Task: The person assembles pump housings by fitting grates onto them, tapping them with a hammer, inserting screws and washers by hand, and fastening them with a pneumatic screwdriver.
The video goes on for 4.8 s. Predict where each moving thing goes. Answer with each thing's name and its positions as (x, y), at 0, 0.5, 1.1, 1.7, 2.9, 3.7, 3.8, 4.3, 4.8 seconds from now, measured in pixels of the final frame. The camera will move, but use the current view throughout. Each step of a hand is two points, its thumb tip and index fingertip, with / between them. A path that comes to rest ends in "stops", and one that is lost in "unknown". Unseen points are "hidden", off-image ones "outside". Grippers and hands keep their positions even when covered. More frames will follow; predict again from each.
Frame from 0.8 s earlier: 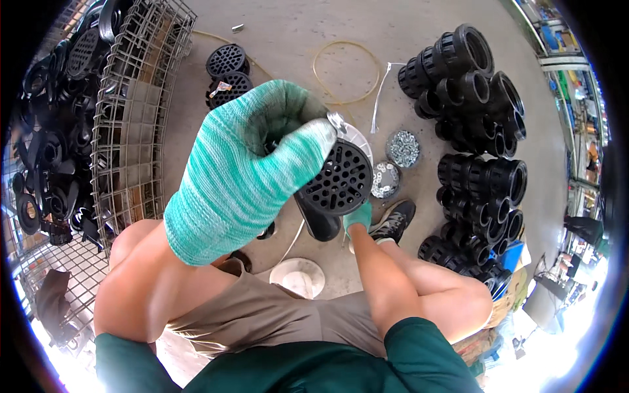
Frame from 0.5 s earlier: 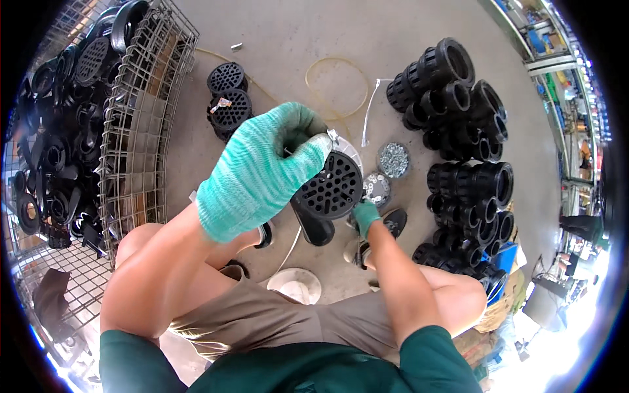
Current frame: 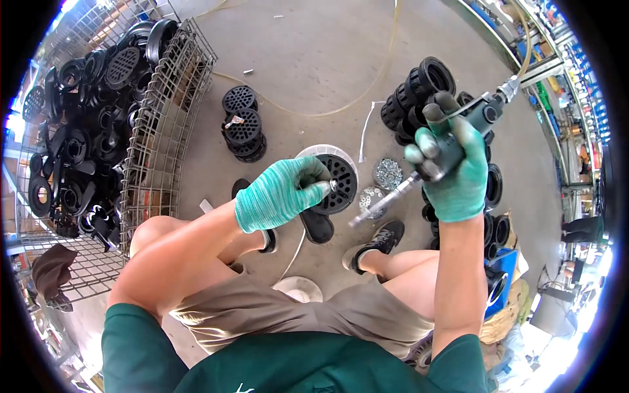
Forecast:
pneumatic screwdriver with air hose: (458, 140) (441, 125) (432, 125) (420, 131) (365, 138) (407, 114) (423, 119) (397, 155) (403, 152)
silver screw with washer: (332, 185) (329, 174) (326, 170) (332, 165) (328, 162) stops
silver screw with washer: hidden hidden hidden hidden hidden hidden hidden (336, 173) (331, 159)
left hand: (328, 189)/(327, 183) (326, 178)/(326, 172) (323, 175)/(322, 172) (329, 173)/(325, 158) (322, 178)/(319, 159) (321, 167)/(321, 153) (309, 151)/(318, 147) (341, 160)/(354, 153) (328, 163)/(345, 148)
right hand: (460, 122)/(447, 99) (438, 104)/(439, 95) (429, 104)/(428, 102) (401, 114)/(408, 102) (334, 149)/(339, 125) (374, 118)/(379, 93) (391, 128)/(394, 106) (372, 172)/(374, 163) (379, 166)/(381, 155)

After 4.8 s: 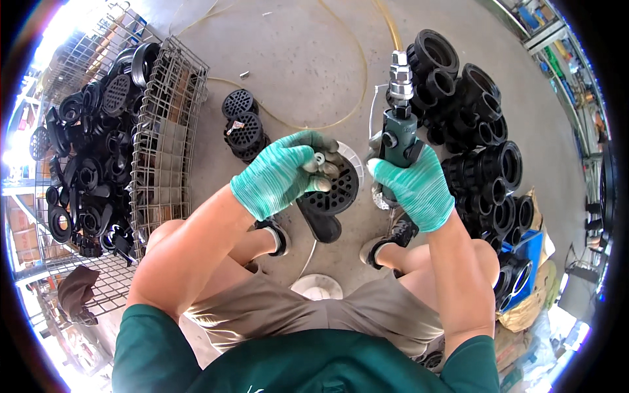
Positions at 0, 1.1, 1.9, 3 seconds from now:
pneumatic screwdriver with air hose: (398, 142) (369, 178) (387, 164) (381, 163)
silver screw with washer: (319, 159) hidden hidden (340, 178)
left hand: (316, 164)/(334, 146) (301, 175)/(302, 167) (292, 169)/(305, 163) (337, 176)/(350, 168)
right hand: (371, 161)/(374, 149) (353, 193)/(356, 179) (371, 178)/(373, 165) (354, 181)/(359, 164)

